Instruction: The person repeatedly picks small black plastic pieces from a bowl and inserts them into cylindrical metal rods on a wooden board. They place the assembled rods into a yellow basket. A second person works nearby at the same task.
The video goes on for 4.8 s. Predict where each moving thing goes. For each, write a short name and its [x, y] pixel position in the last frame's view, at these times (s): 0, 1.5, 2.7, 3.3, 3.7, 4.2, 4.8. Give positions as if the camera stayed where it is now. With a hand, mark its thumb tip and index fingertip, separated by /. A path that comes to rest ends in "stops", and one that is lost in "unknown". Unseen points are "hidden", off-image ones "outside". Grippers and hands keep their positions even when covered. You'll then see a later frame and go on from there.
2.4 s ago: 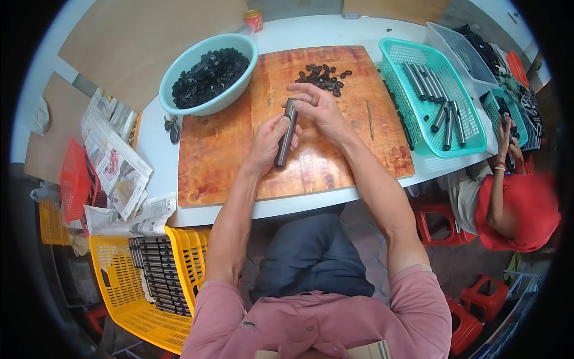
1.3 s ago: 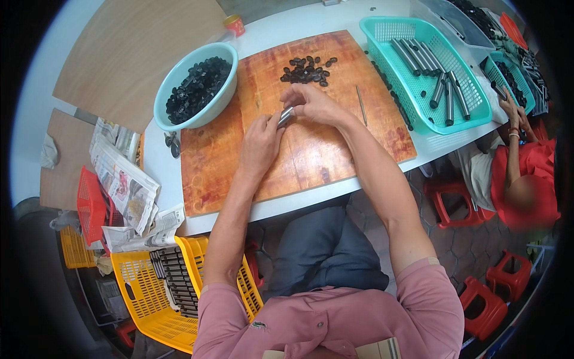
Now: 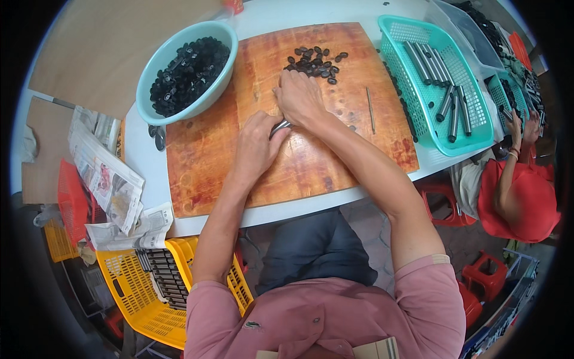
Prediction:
metal tube with black end: [279, 127] [155, 282] [159, 278] hidden hidden hidden hidden
metal tube with black end: [416, 62] [416, 62] [416, 62] [416, 62] [416, 62] [415, 59] [429, 45]
left hand: [288, 131]/[282, 122] [158, 286]/[154, 283] [165, 283]/[160, 282] [146, 280]/[144, 287] [106, 254]/[98, 253] [128, 189]/[124, 175] [285, 113]/[290, 105]
right hand: [277, 90]/[286, 84] [317, 54]/[324, 62] [313, 57]/[321, 66] [293, 73]/[301, 75] [301, 77]/[304, 71] [425, 64]/[424, 62] [419, 47]/[426, 50]

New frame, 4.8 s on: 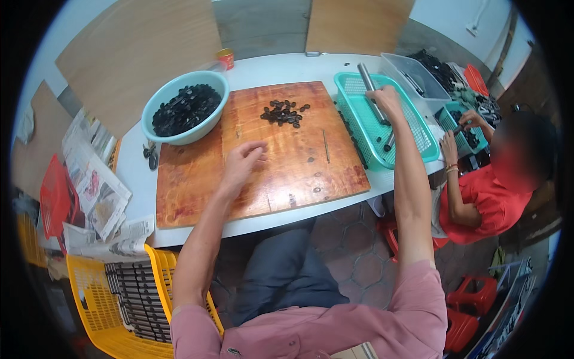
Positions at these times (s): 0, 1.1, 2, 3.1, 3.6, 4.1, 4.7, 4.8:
metal tube with black end: [372, 92] [249, 136] [251, 137] [253, 137] [250, 138] [250, 140] [258, 143] [257, 143]
left hand: [259, 147]/[263, 143] [251, 129]/[252, 124] [246, 131]/[252, 123] [247, 129]/[254, 125] [245, 129]/[252, 124] [242, 129]/[251, 125] [253, 132]/[258, 121] [253, 131]/[259, 121]
right hand: [364, 95]/[372, 97] [281, 126]/[279, 120] [268, 132]/[269, 126] [266, 137]/[267, 132] [266, 140]/[267, 132] [268, 135]/[270, 127] [263, 132]/[261, 122] [263, 133]/[261, 123]

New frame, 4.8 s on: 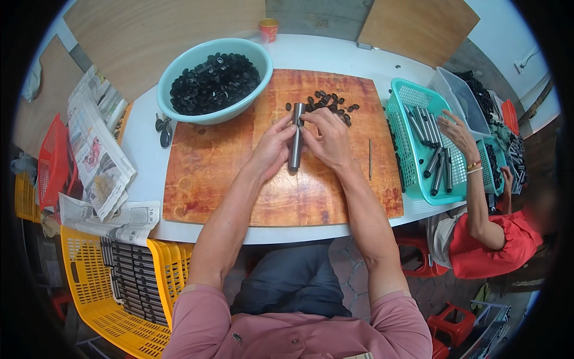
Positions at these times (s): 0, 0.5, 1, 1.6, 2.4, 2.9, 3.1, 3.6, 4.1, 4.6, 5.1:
metal tube with black end: [296, 137] [291, 143] [293, 150] [291, 151] [297, 147] [301, 138] [288, 141] [290, 146] [293, 151] [289, 153] [291, 157]
left hand: [295, 124]/[302, 112] [291, 119]/[302, 125] [297, 125]/[306, 134] [299, 127]/[306, 135] [305, 129]/[314, 138] [301, 141]/[304, 138] [290, 148]/[289, 137] [287, 156]/[290, 139] [293, 159]/[293, 146] [294, 160]/[291, 149] [297, 165]/[292, 154]
right hand: [306, 128]/[307, 116] [305, 120]/[308, 109] [307, 120]/[307, 113] [308, 120]/[307, 112] [316, 118]/[316, 106] [311, 119]/[310, 109] [302, 127]/[300, 115] [301, 140]/[295, 128] [303, 145]/[299, 135] [290, 117]/[293, 119] [298, 121]/[300, 121]

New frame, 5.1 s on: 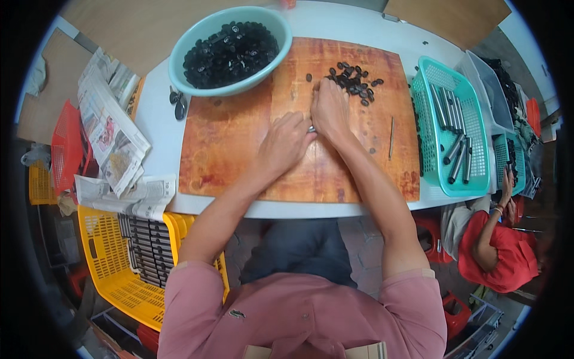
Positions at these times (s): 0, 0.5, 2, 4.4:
metal tube with black end: [310, 129] [274, 136] [135, 244] hidden
left hand: [315, 138]/[311, 127] [278, 119]/[288, 120] [133, 247]/[130, 245] [111, 249]/[108, 249]
right hand: [318, 93]/[320, 92] [344, 69]/[340, 74] [355, 75]/[357, 79] [322, 85]/[325, 85]

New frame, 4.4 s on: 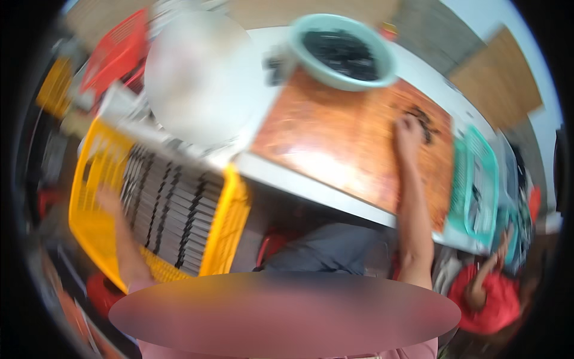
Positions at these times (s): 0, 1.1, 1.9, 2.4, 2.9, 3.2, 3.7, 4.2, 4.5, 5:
metal tube with black end: hidden [470, 169] [488, 144] [399, 122] [386, 116] [390, 120] [390, 124] stops
small black oval plastic piece: hidden [401, 110] [401, 110] [401, 110] [401, 110] [401, 116] [402, 127] [403, 135] [403, 135] [411, 126]
left hand: [107, 182]/[103, 181] [367, 126]/[369, 121] [366, 123]/[367, 120] [405, 117]/[404, 113] [391, 109]/[395, 103] [392, 110]/[398, 111] [395, 117]/[398, 112] stops
right hand: [401, 120]/[401, 121] [478, 168]/[477, 166] [481, 156]/[487, 156] [404, 137]/[409, 131] [406, 115]/[405, 111] [397, 121]/[397, 117] [403, 132]/[402, 126] [400, 138]/[403, 133] [402, 138]/[406, 132] [409, 131]/[413, 124]

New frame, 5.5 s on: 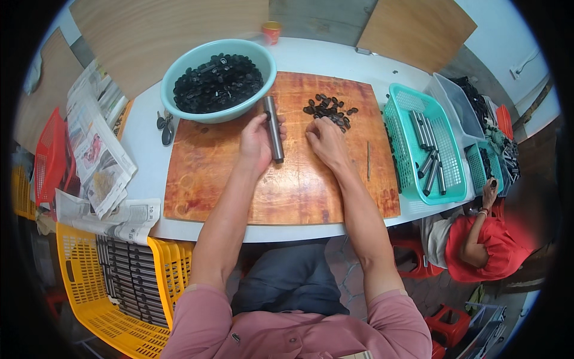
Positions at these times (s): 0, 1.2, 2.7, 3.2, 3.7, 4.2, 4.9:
metal tube with black end: [274, 129] [290, 138] [291, 136] [292, 136] [293, 137] [288, 138] [287, 138]
thin metal pick tool: [368, 161] [368, 161] [316, 117] [331, 116] [320, 120] stops
left hand: [264, 112]/[277, 108] [285, 124]/[292, 118] stops
right hand: [311, 133]/[312, 130] [311, 134]/[313, 126] [319, 119]/[314, 110] [334, 112]/[330, 110] [318, 119]/[313, 117] stops

